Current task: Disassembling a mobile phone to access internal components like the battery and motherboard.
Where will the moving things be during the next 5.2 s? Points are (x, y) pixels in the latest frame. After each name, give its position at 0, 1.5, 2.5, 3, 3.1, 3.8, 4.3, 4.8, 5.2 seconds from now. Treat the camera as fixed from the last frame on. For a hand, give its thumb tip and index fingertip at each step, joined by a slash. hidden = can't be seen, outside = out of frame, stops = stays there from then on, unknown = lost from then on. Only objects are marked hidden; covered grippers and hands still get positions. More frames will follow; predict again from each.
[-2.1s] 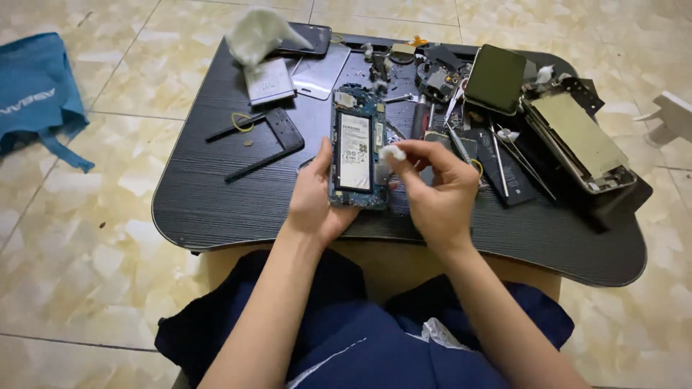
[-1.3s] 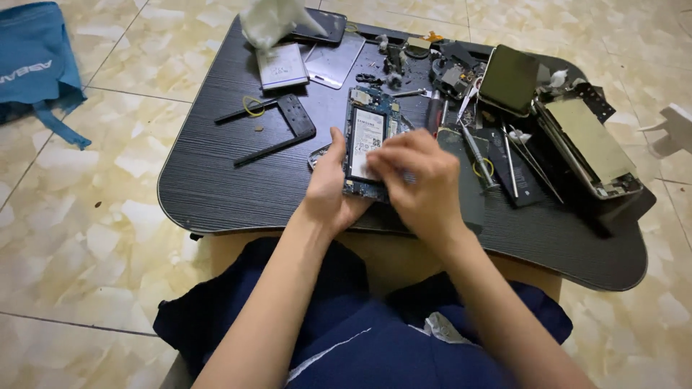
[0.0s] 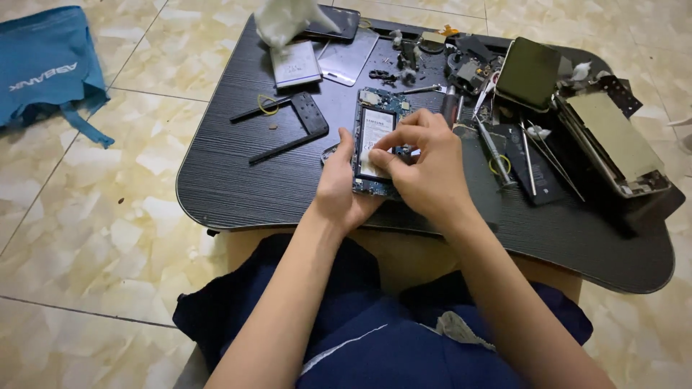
small white cotton wad: (369, 161) (385, 136) (362, 164) (378, 146) (385, 131) (363, 164) (388, 136) (363, 164) (355, 149)
left hand: (336, 117)/(397, 118) (341, 118)/(403, 123) (340, 123)/(402, 131) (341, 108)/(402, 118) (340, 115)/(401, 118) (337, 110)/(402, 131) (333, 119)/(400, 120) (334, 120)/(399, 125) (334, 118)/(389, 134)
right hand: (371, 152)/(376, 147) (385, 128)/(392, 126) (363, 160)/(370, 155) (375, 142)/(385, 138) (382, 125)/(391, 122) (370, 162)/(379, 159) (390, 132)/(396, 132) (368, 162)/(374, 161) (359, 141)/(365, 143)

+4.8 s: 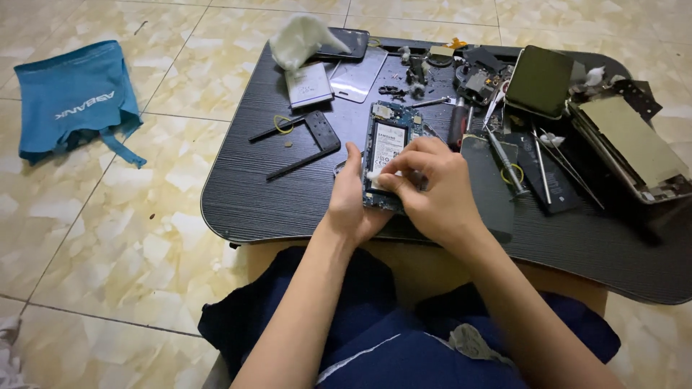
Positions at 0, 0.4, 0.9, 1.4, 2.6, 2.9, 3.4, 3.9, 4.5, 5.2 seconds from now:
phone chassis with blue motherboard: (391, 156) (390, 154) (394, 158) (378, 130) (389, 155) (388, 155) (383, 160) stops
white rectangular phone battery: (387, 157) (385, 158) (390, 159) (377, 137) (389, 157) (388, 158) (381, 164) (378, 165) stops
small white cotton wad: (373, 177) (365, 163) (422, 143) (447, 133) (446, 132) (444, 133) (431, 138) (397, 169) (392, 166) (388, 151)
left hand: (345, 136)/(407, 138) (345, 134)/(398, 147) (351, 135)/(415, 138) (348, 114)/(392, 122) (405, 182)/(382, 132) (402, 181)/(380, 130) (393, 182)/(362, 129) (391, 189)/(362, 132) (392, 187)/(360, 131) (380, 190)/(354, 127)
right hand: (378, 175)/(384, 173) (369, 155)/(375, 157) (429, 139)/(432, 141) (451, 130)/(453, 132) (452, 126)/(454, 130) (450, 128)/(454, 132) (437, 135)/(441, 137) (399, 164)/(407, 165) (400, 163)/(398, 163) (385, 179)/(382, 161)

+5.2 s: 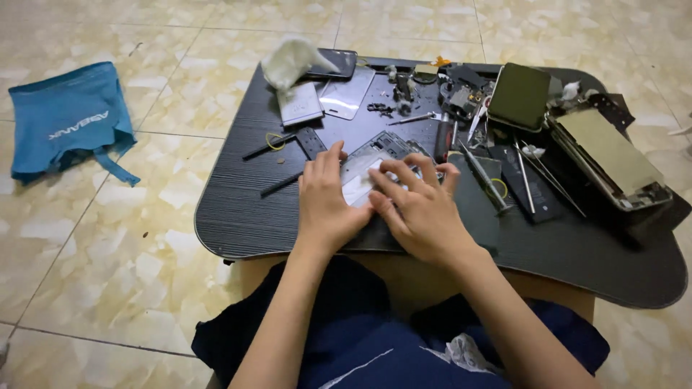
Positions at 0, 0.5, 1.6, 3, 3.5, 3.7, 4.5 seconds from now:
phone chassis with blue motherboard: (367, 176) (364, 176) (359, 176) (363, 174) (360, 175) (360, 178) (353, 180)
white rectangular phone battery: (362, 182) (360, 181) (357, 184) (353, 181) (362, 183) (361, 184) (350, 189)
small white cotton wad: (375, 168) (350, 189) (363, 175) hidden (381, 158) (371, 146) hidden
left hand: (370, 204)/(343, 145) (366, 200)/(341, 147) (370, 203)/(337, 145) (368, 201)/(337, 149) (378, 207)/(336, 147) (377, 207)/(336, 147) (377, 202)/(325, 144)
right hand: (373, 194)/(371, 176) (363, 203)/(353, 194) (365, 176)/(370, 177) (346, 198)/(354, 197) (384, 157)/(387, 160) (374, 146)/(378, 144) (346, 159)/(348, 158)

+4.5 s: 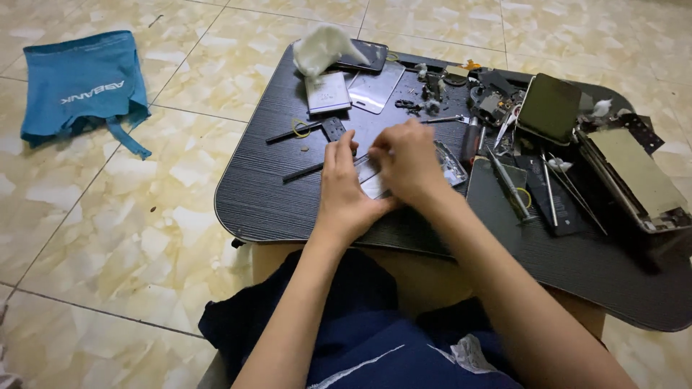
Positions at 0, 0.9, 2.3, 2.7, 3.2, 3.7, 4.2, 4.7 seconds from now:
phone chassis with blue motherboard: (379, 175) (389, 173) stops
white rectangular phone battery: (375, 184) (390, 177) (406, 167) (407, 166) (409, 165) (408, 166) (411, 166) (414, 166)
small white cotton wad: hidden (428, 155) hidden (341, 188) (333, 170) (333, 173) (346, 196) (350, 201)
left hand: (401, 200)/(356, 135) (400, 203)/(348, 132) (377, 218)/(306, 137) (380, 216)/(305, 136) (383, 216)/(308, 137) (383, 215)/(309, 137) (376, 215)/(309, 135) (382, 217)/(315, 140)
right hand: (371, 153)/(373, 153) (431, 159)/(436, 157) (339, 175)/(349, 175) (346, 193)/(354, 196) (341, 178)/(341, 175) (338, 186)/(343, 182) (350, 214)/(364, 206) (344, 193)/(355, 192)

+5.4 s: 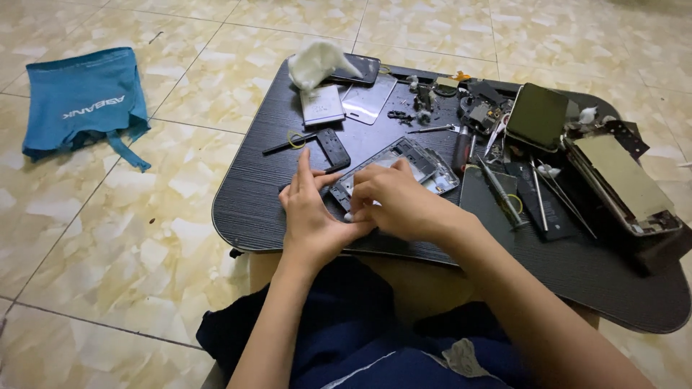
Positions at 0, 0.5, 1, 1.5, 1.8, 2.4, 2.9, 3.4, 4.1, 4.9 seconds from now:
phone chassis with blue motherboard: (381, 178) (382, 183) (385, 181) (385, 183) (383, 183) (383, 181) (380, 179) (381, 183) (386, 178) (398, 173)
white rectangular phone battery: (384, 182) (384, 187) (386, 185) (386, 186) (384, 187) (378, 187) (376, 188) (383, 187) (386, 184) (398, 176)
small white cotton wad: (349, 216) (424, 171) (468, 144) (437, 167) (405, 161) (346, 178) (366, 167) (404, 145) (448, 126) (448, 126)
left hand: (371, 223)/(308, 150) (374, 226)/(308, 150) (372, 228)/(314, 153) (374, 228)/(319, 156) (375, 229)/(319, 157) (375, 227)/(318, 156) (373, 228)/(319, 155) (372, 227)/(318, 156) (393, 210)/(369, 156) (408, 199)/(381, 138)
right hand: (359, 220)/(367, 219) (425, 173)/(433, 179) (479, 142)/(466, 152) (441, 173)/(439, 170) (406, 173)/(402, 159) (349, 181)/(349, 180) (365, 166)/(368, 169) (406, 149)/(410, 147) (465, 141)/(468, 139) (477, 162)/(478, 142)

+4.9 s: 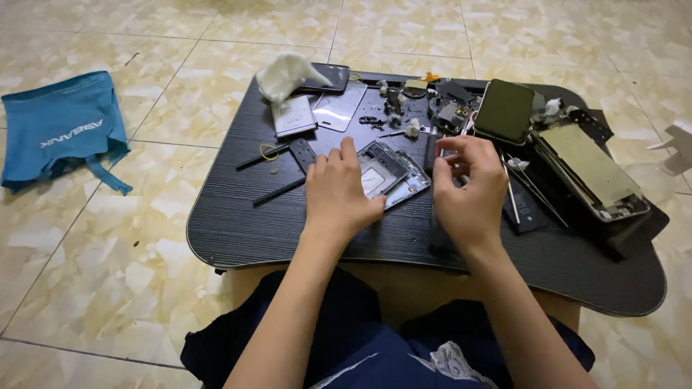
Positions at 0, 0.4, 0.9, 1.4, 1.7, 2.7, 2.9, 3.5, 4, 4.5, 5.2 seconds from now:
phone chassis with blue motherboard: (368, 178) (381, 139) (349, 149) (344, 152) (345, 152) (340, 140) (378, 159) (373, 186) (363, 189) stops
white rectangular phone battery: (368, 182) (381, 155) (358, 165) (364, 165) (404, 162) (442, 167) (455, 166) (458, 170) (448, 172) (393, 181) (345, 179)
left hand: (380, 203)/(348, 145) (395, 146)/(337, 122) (347, 138)/(329, 142) (341, 143)/(337, 146) (335, 141)/(337, 147) (340, 131)/(344, 133) (399, 179)/(358, 137) (389, 202)/(355, 151) (375, 149)/(341, 125) (351, 154)/(403, 155) (304, 154)/(358, 144)
right hand: (440, 162)/(438, 143) (379, 166)/(391, 142) (367, 175)/(363, 163) (367, 179)/(370, 144) (428, 142)/(407, 133) (468, 150)/(431, 145) (477, 150)/(443, 144) (478, 151)/(445, 151) (465, 152)/(436, 162) (416, 148)/(396, 154) (420, 134)/(426, 125)

